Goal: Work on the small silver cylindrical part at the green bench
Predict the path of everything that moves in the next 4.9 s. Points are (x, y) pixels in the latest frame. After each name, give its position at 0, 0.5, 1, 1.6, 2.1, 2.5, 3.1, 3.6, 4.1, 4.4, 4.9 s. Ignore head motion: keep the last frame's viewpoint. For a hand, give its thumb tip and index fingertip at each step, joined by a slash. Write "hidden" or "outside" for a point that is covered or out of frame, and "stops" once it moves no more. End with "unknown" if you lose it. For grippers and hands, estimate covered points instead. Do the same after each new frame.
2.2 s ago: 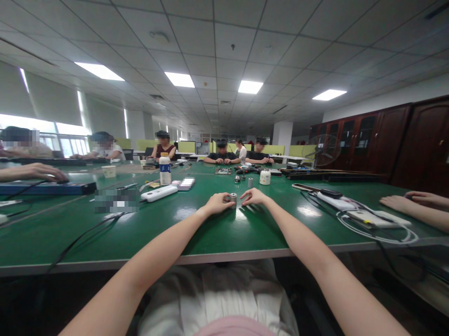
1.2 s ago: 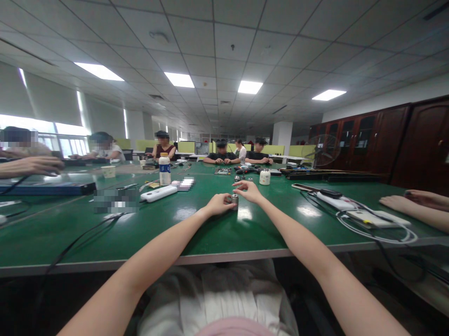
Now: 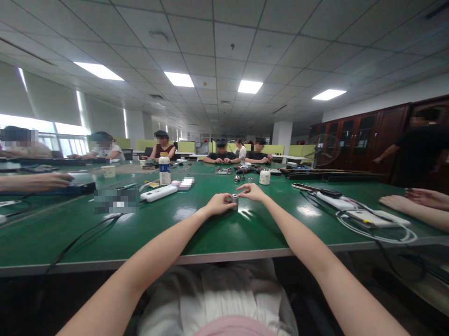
right hand: (238, 198)/(236, 192) (241, 206)/(238, 200) (234, 194)/(229, 189) (236, 193)/(229, 192) (232, 195)/(231, 190) (232, 194)/(232, 190) (234, 191)/(233, 187) (244, 207)/(240, 201) (236, 192)/(232, 187) stops

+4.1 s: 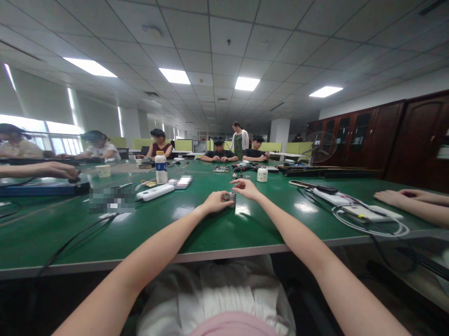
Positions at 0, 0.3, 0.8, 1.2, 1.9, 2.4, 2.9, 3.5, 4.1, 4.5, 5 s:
right hand: (233, 190)/(230, 185) (232, 189)/(229, 184) (232, 191)/(228, 187) (230, 192)/(229, 188) (232, 193)/(229, 186) (239, 201)/(236, 195) (237, 193)/(234, 188) (230, 192)/(230, 188) (235, 185)/(230, 184) (233, 192)/(230, 186) (239, 197)/(236, 191)

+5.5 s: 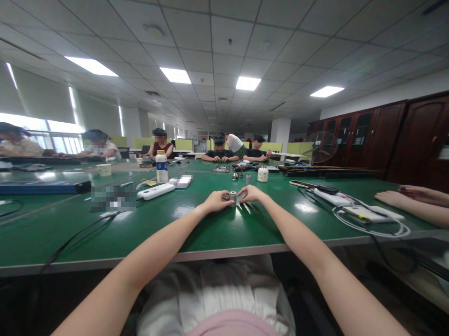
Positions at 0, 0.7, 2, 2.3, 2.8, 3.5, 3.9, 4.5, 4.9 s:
right hand: (242, 205)/(237, 199) (233, 191)/(230, 184) (240, 205)/(237, 198) (240, 206)/(237, 198) (231, 191)/(228, 186) (232, 187)/(230, 185) (231, 193)/(230, 188) (239, 204)/(236, 199) (237, 198)/(235, 193)

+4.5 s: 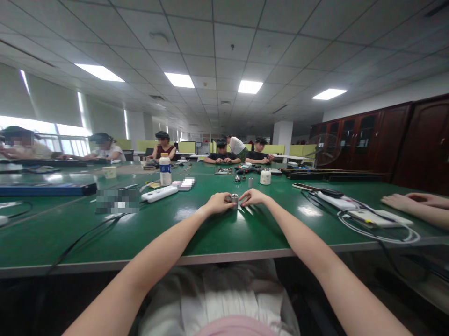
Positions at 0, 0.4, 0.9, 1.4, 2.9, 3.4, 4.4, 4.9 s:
left hand: (235, 205)/(234, 199) (232, 204)/(229, 197) (236, 206)/(234, 200) (236, 206)/(234, 201) (227, 191)/(225, 191) (224, 205)/(221, 201) (233, 195)/(233, 196) (234, 195)/(235, 196)
right hand: (242, 207)/(238, 201) (240, 201)/(238, 195) (234, 192)/(230, 190) (233, 192)/(231, 190) (231, 211)/(229, 202) stops

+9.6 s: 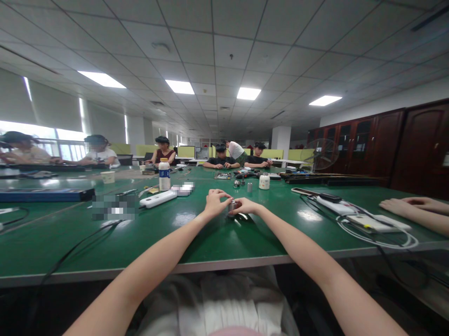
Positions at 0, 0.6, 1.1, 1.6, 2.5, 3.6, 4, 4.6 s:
left hand: (231, 198)/(231, 199) (230, 196)/(231, 199) (232, 200)/(230, 200) (226, 203)/(224, 203) (231, 199)/(230, 199) (221, 202)/(218, 201) (223, 206)/(220, 205) unknown

